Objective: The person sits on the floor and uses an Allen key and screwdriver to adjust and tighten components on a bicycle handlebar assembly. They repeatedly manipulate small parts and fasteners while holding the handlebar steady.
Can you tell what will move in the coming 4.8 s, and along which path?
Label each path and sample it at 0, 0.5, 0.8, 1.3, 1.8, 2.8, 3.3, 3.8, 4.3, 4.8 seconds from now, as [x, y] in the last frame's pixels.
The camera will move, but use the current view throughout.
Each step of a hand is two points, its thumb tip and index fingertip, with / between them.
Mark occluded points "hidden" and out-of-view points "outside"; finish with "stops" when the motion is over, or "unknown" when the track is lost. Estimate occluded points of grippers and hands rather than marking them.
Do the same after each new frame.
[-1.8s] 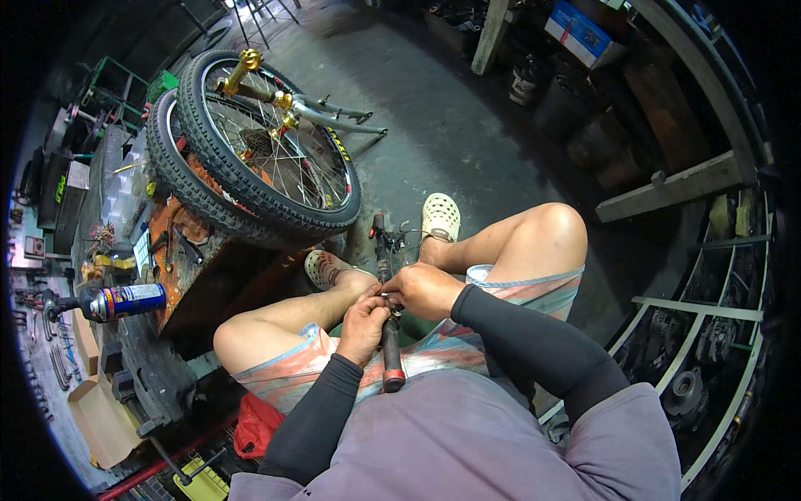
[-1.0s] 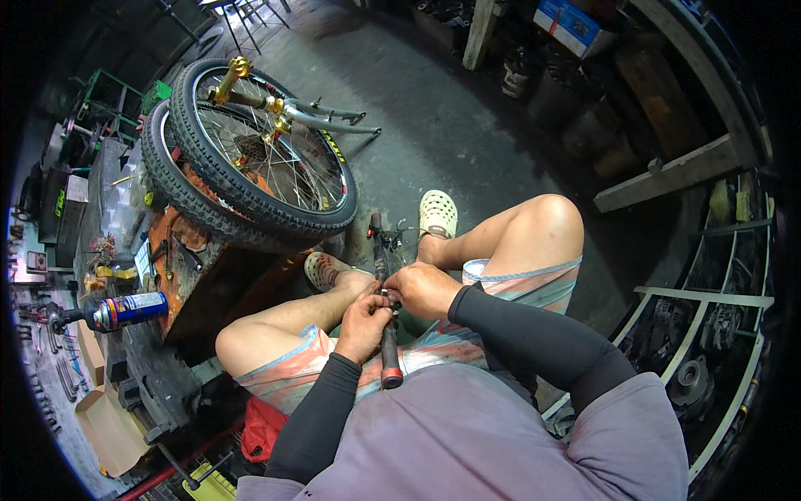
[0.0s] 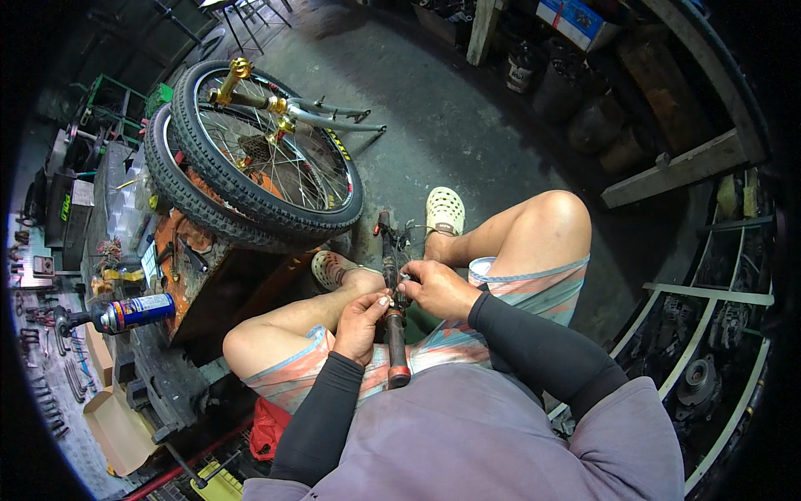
left hand: [385, 298]/[392, 297] [384, 297]/[389, 293] [383, 296]/[387, 291] [386, 300]/[390, 289] [387, 311]/[392, 286] [392, 312]/[392, 283] [398, 298]/[396, 287] [398, 301]/[400, 294] [397, 302]/[398, 290] [406, 307]/[399, 277]
right hand: [401, 286]/[404, 279] [398, 290]/[398, 280] [399, 285]/[398, 274] [399, 287]/[398, 276] [407, 296]/[410, 291] [405, 295]/[407, 290] [408, 290]/[410, 285] [408, 293]/[413, 292] [406, 297]/[412, 297] [420, 299]/[408, 287]

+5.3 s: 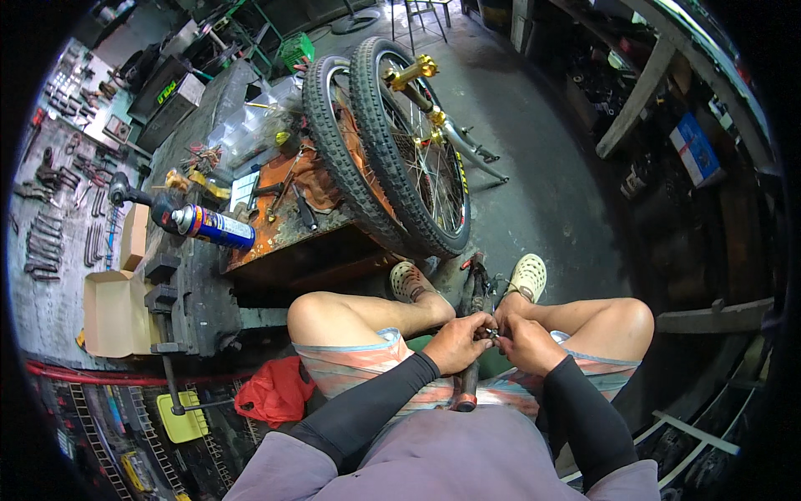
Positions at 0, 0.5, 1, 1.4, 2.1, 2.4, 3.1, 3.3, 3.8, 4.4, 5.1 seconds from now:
black bicycle handlebar with red-ended grips: [472, 326] [474, 324] [474, 324] [465, 338] [461, 319] [461, 322] [471, 314] [462, 317] [438, 311] [472, 338] [467, 342]
silver Allen key: [491, 332] [490, 331] [490, 331] [510, 348] [507, 358] [494, 354] [501, 339] [495, 304] [488, 285] [499, 336] [492, 334]
small dark metal hammer: [267, 190] [267, 190] [267, 190] [267, 190] [266, 174] [493, 234] [473, 344] [470, 311] [448, 289] [525, 296] [501, 299]
left hand: [489, 343]/[491, 328] [487, 342]/[492, 326] [493, 342]/[496, 330] [495, 344]/[502, 332] [488, 347]/[498, 332] [479, 350]/[487, 337] [480, 333]/[486, 323] [466, 304]/[470, 293] [441, 280]/[455, 284] [474, 334]/[477, 322] [471, 337]/[470, 322]
right hand: [501, 340]/[507, 330] [499, 341]/[503, 338] [500, 328]/[504, 325] [295, 218]/[294, 210] [281, 164]/[282, 160] [454, 277]/[462, 280] [453, 363]/[445, 371] [449, 327]/[452, 353] [432, 304]/[438, 328] [528, 309]/[521, 301] [505, 304]/[498, 303]

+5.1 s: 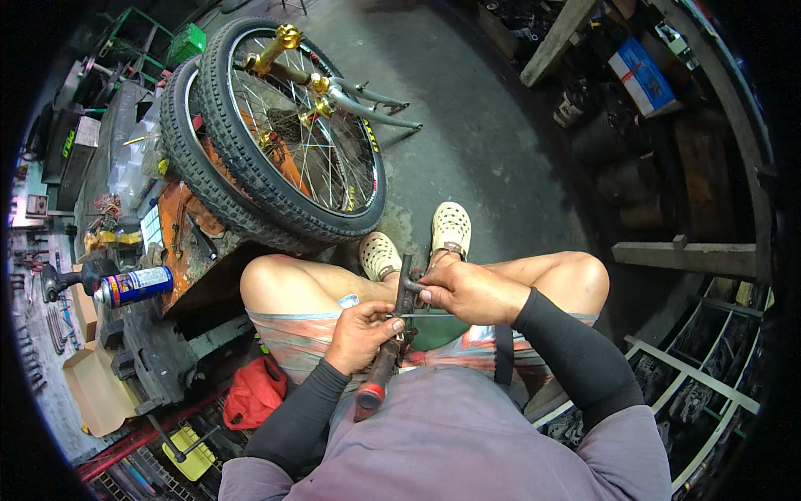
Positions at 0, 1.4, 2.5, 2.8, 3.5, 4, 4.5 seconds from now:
small dark metal hammer: [417, 288] [405, 266] [405, 288] [403, 290] [400, 245] [404, 268] [402, 236]
right hand: [424, 293]/[418, 288] [421, 258]/[426, 260] [418, 287]/[424, 285] [419, 278]/[426, 275] [412, 266]/[425, 270] [426, 272]/[419, 267] [421, 266]/[428, 267]

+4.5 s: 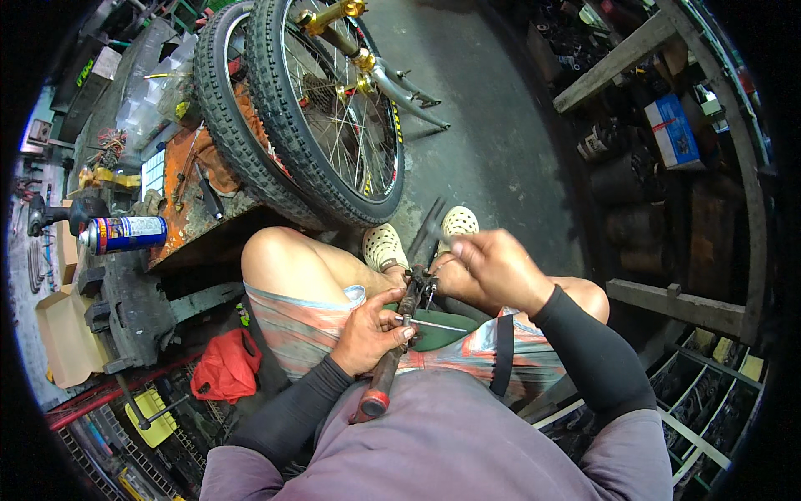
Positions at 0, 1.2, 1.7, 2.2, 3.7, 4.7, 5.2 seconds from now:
small dark metal hammer: [439, 234] [445, 238] [436, 263] [429, 289] [430, 276] [430, 289] [438, 288]
right hand: [446, 267]/[449, 269] [451, 271]/[456, 282] [457, 262]/[457, 264] [444, 287]/[451, 287] [443, 290]/[446, 294] [452, 275]/[454, 280] [463, 268]/[466, 272]

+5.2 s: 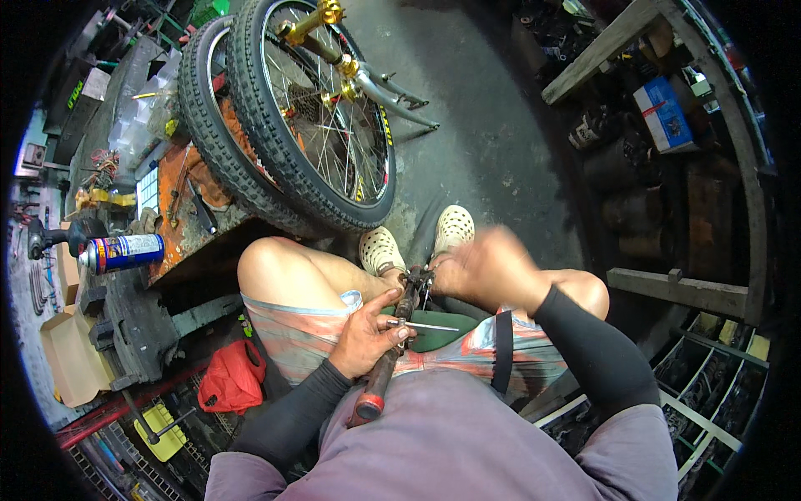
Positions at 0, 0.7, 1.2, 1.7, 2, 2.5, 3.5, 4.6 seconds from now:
silver Allen key: [425, 326] [406, 319] [402, 320] [404, 320] [404, 320] [405, 319] [401, 317] [386, 283]
small dark metal hammer: [431, 289] [441, 287] [439, 287] [440, 288] [439, 289] [441, 286] [430, 287] [400, 322]
left hand: [408, 331]/[397, 293] [396, 327]/[396, 311] [394, 325]/[393, 311] [395, 328]/[391, 313] [395, 328]/[393, 313] [394, 326]/[392, 313] [395, 327]/[389, 313] [369, 296]/[365, 287]
right hand: [454, 267]/[458, 270] [431, 318]/[439, 314] [428, 316]/[434, 314] [428, 318]/[435, 312] [428, 318]/[434, 314] [427, 317]/[433, 314] [418, 310]/[422, 307] [403, 339]/[399, 325]

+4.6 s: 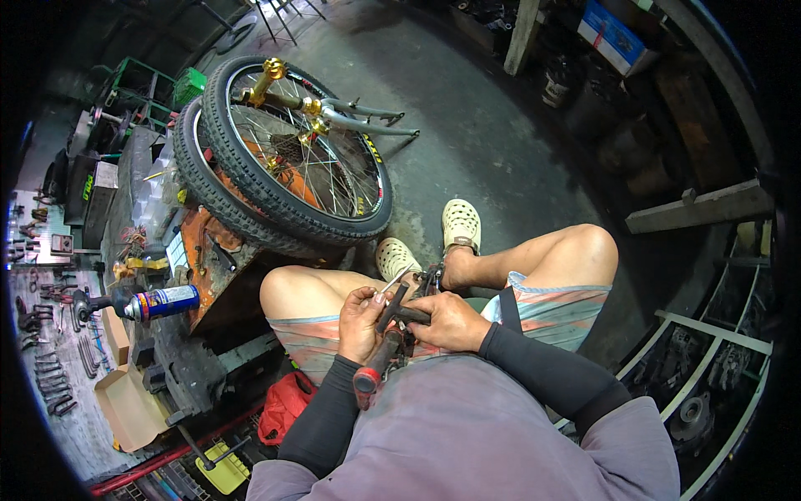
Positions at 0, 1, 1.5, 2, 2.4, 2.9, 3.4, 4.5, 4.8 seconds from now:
black bicycle handlebar with red-ended grips: [400, 323] [406, 320] [404, 320] [410, 323] [408, 322] [406, 319] [409, 319] [396, 313] [393, 306]
silver Allen key: [392, 282] [386, 287] [368, 289] [395, 319] [396, 320] [393, 313] [393, 302] [303, 295] [295, 283]
small dark metal hammer: [407, 313] [458, 258] [446, 256] [446, 270] [436, 272] [435, 270] [437, 263] stops
left hand: [378, 296]/[374, 290] [381, 309]/[374, 296] [368, 312]/[365, 303] [396, 340]/[393, 330] [397, 349]/[396, 335] [392, 347]/[398, 342] [392, 336]/[395, 333] [334, 345]/[316, 337] [323, 333]/[305, 324]
right hand: [412, 328]/[407, 316] [452, 276]/[452, 278] [445, 270]/[450, 271] [446, 287]/[449, 286] [439, 290]/[439, 287] [436, 284]/[437, 285] [441, 279]/[440, 280] stops

